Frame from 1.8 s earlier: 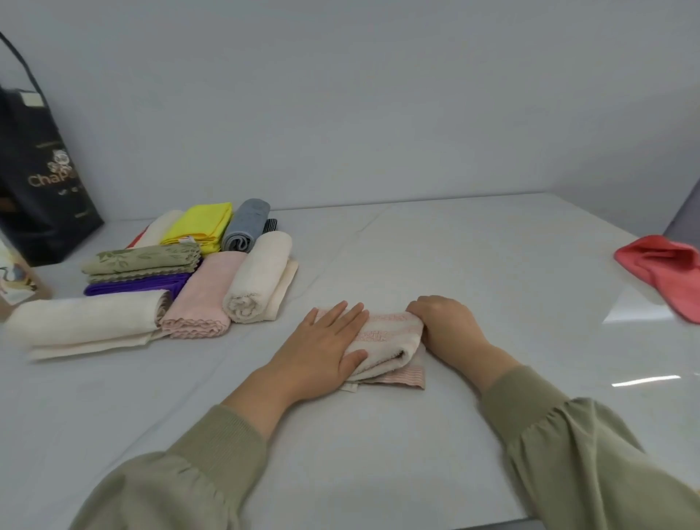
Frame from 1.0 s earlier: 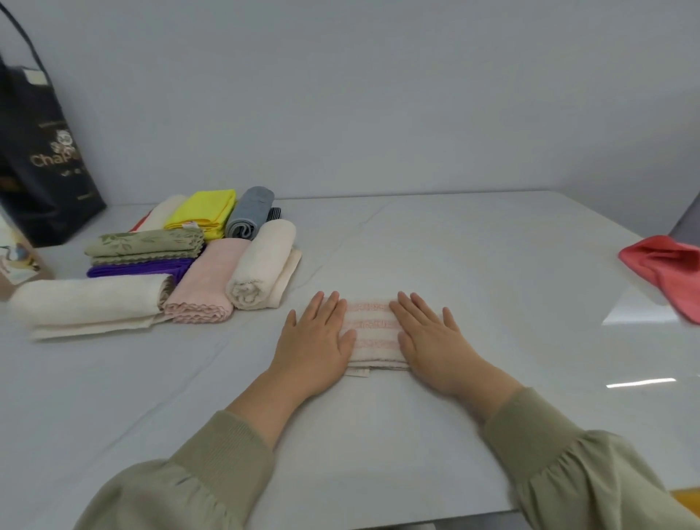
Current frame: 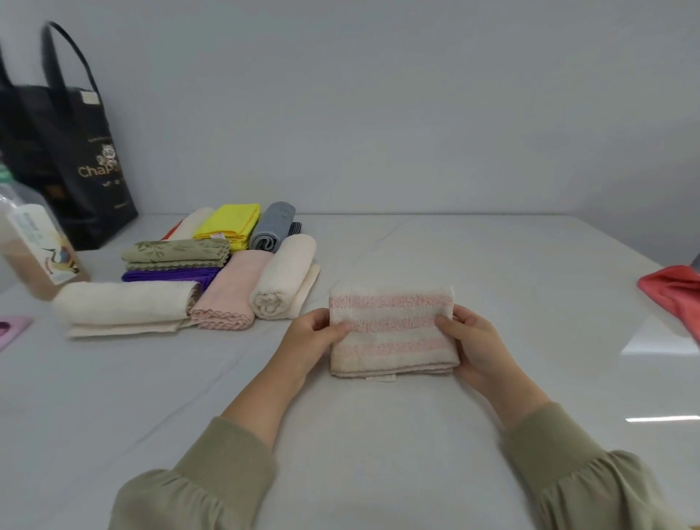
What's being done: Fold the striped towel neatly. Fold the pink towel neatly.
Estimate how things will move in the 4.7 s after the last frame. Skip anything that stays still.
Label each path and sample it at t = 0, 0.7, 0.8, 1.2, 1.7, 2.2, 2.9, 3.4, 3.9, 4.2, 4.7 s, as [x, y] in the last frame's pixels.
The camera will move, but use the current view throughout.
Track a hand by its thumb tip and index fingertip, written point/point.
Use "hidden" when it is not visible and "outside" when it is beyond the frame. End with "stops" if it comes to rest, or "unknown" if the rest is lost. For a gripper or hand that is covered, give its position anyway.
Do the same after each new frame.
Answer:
pink and white striped towel: [393, 332] [273, 362] [249, 361] [216, 360] [201, 363] [195, 366] stops
coral pink towel: [678, 294] [678, 294] [678, 294] [678, 294] [678, 294] [678, 294] [678, 294] outside [518, 336] [456, 335] [411, 341]
left hand: [348, 325]/[352, 316] [211, 343]/[208, 324] [205, 333]/[204, 321] [224, 360]/[204, 333] [314, 336]/[307, 305] [469, 336]/[455, 305] [502, 336]/[502, 308] [505, 347]/[509, 322] [392, 306]/[400, 287] [391, 329]/[391, 307] [394, 340]/[372, 301]
right hand: [434, 319]/[424, 312] [319, 350]/[322, 323] [295, 349]/[296, 327] [289, 342]/[281, 329] [363, 335]/[347, 317] [523, 327]/[517, 304] [656, 339]/[676, 343] [618, 340]/[629, 337] [463, 331]/[441, 330] [425, 331]/[418, 326] [432, 324]/[441, 301]

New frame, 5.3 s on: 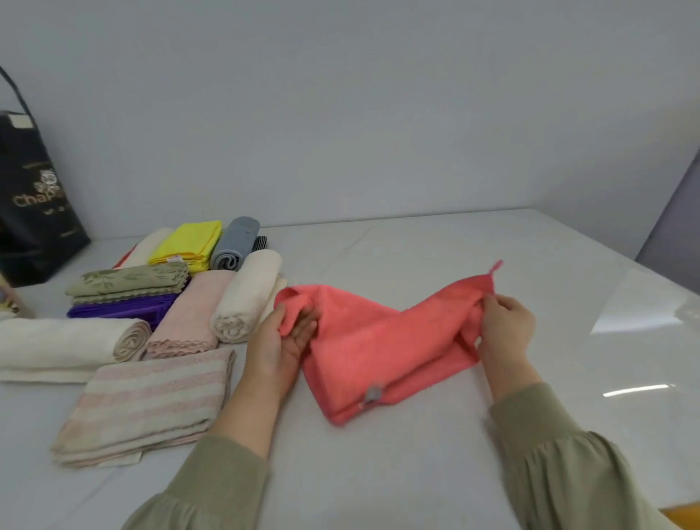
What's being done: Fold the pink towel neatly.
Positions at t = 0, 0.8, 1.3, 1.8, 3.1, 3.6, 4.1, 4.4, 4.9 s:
coral pink towel: [388, 348] [390, 367] [393, 367] [387, 341] [415, 451] [403, 432] [408, 422] [411, 422] [409, 404]
left hand: [288, 305]/[303, 300] [337, 338]/[330, 358] [343, 345]/[323, 315] [343, 344]/[333, 313] [348, 360]/[349, 349] [299, 330]/[306, 319] [300, 316]/[304, 316] [290, 320]/[298, 322] [298, 292]/[305, 298]
right hand: [484, 299]/[477, 297] [405, 314]/[405, 302] [403, 304]/[403, 297] [425, 241]/[448, 219] [432, 337]/[439, 343] [440, 315]/[427, 299] [447, 312]/[441, 313] [446, 310]/[445, 307] [455, 282]/[446, 287]

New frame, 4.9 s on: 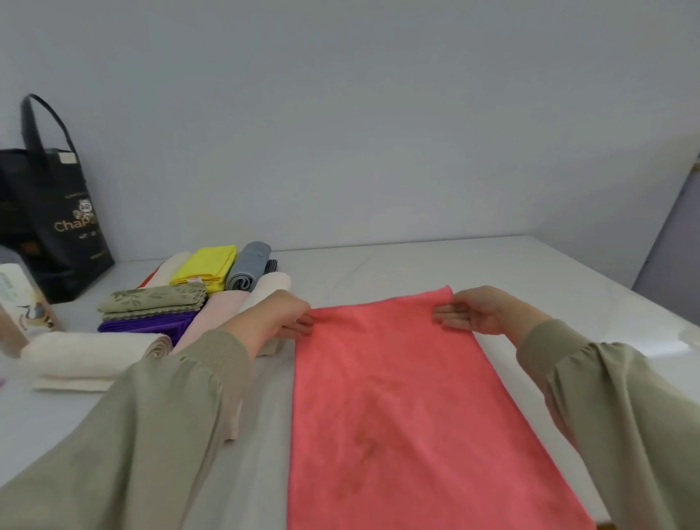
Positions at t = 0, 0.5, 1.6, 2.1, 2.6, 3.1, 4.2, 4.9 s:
coral pink towel: [407, 415] [381, 315] [382, 342] [384, 348] [380, 350] [387, 350] [386, 374] [385, 374]
left hand: [306, 310]/[312, 316] [312, 250]/[315, 256] [305, 360]/[316, 361] [301, 363]/[317, 355] [371, 379]/[369, 351] [366, 381]/[360, 389] [353, 366]/[347, 387] [341, 363]/[339, 348]
right hand: [451, 303]/[442, 308] [447, 244]/[446, 243] [469, 357]/[457, 354] [469, 369]/[462, 370] [477, 357]/[465, 352] [416, 389]/[414, 384] [445, 371]/[447, 369] [418, 337]/[430, 324]

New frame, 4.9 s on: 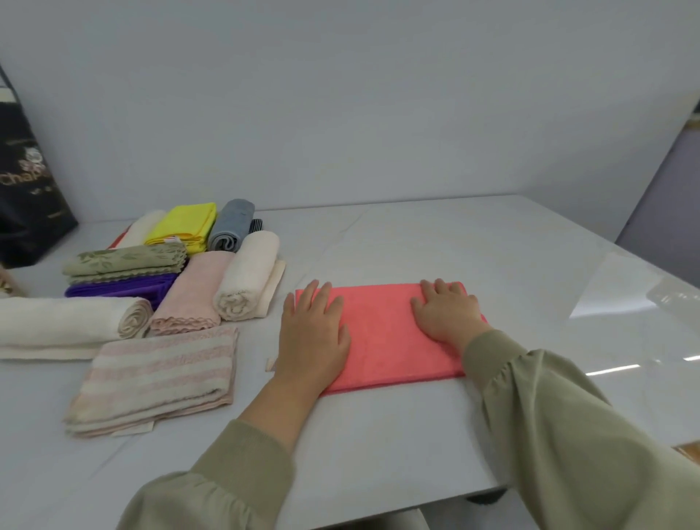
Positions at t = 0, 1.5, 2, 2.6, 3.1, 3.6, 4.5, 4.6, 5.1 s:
coral pink towel: [383, 334] [382, 376] [382, 362] [380, 356] [364, 305] [363, 312] [364, 324] [365, 325] [373, 332]
left hand: [339, 325]/[335, 310] [326, 314]/[316, 286] [324, 291]/[310, 290] [313, 282]/[323, 280] [311, 291]/[312, 281] [305, 327]/[311, 310] [351, 308]/[342, 285] [352, 311]/[339, 287] [327, 296]/[321, 276]
right hand: [415, 297]/[427, 284] [398, 300]/[404, 296] [410, 289]/[398, 259] [424, 273]/[417, 278] [413, 282]/[412, 278] [417, 314]/[414, 311] [371, 306]/[368, 284] [375, 305]/[378, 282] [389, 313]/[419, 322]

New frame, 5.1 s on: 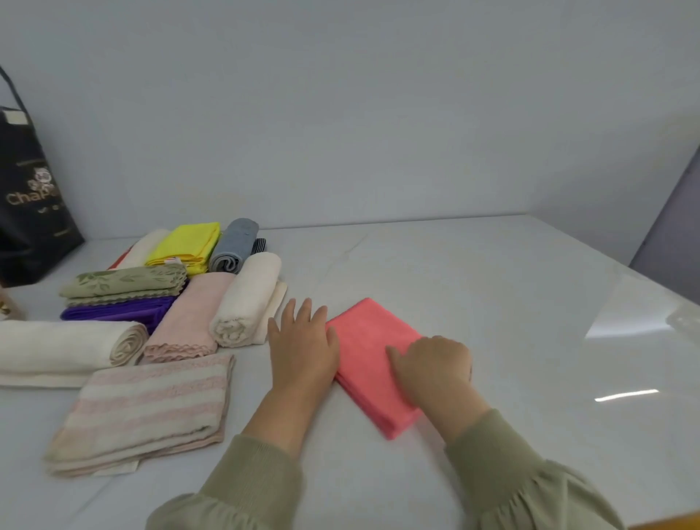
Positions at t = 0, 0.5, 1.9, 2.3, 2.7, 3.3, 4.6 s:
coral pink towel: [375, 362] [367, 370] [369, 363] [362, 347] [361, 347] [362, 355] [362, 356]
left hand: [327, 322]/[323, 300] [356, 357]/[343, 325] [313, 343]/[308, 350] [316, 327]/[325, 327] [314, 326]/[329, 333] [308, 312]/[309, 334] [359, 372]/[356, 353]
right hand: [393, 342]/[424, 351] [383, 340]/[402, 344] [394, 329]/[402, 341] [406, 321]/[394, 325] [404, 322]/[388, 325] [398, 311]/[393, 333] [375, 368]/[371, 355]

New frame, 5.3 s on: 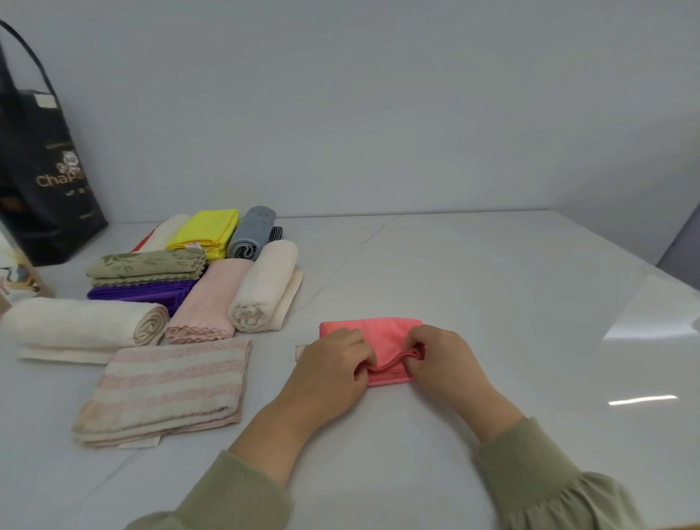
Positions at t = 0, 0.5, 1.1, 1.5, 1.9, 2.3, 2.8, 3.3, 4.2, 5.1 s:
coral pink towel: [374, 348] [375, 350] [373, 354] [376, 369] [376, 369] [376, 363] [361, 360] [369, 363] [184, 344] [174, 374]
left hand: [361, 365]/[371, 370] [373, 355]/[364, 339] [357, 329]/[349, 352] [360, 338]/[352, 314] [361, 349]/[359, 313] [359, 352]/[354, 314] [347, 349]/[342, 314] [347, 360]/[330, 324] [133, 338]/[133, 317] [156, 388]/[180, 335]
right hand: [411, 356]/[407, 351] [432, 369]/[422, 381] [386, 335]/[384, 312] [416, 361]/[386, 329] [406, 358]/[390, 341] [422, 350]/[412, 349] [376, 347]/[375, 319] [390, 355]/[405, 331] [231, 326]/[229, 335] [203, 373]/[210, 335]

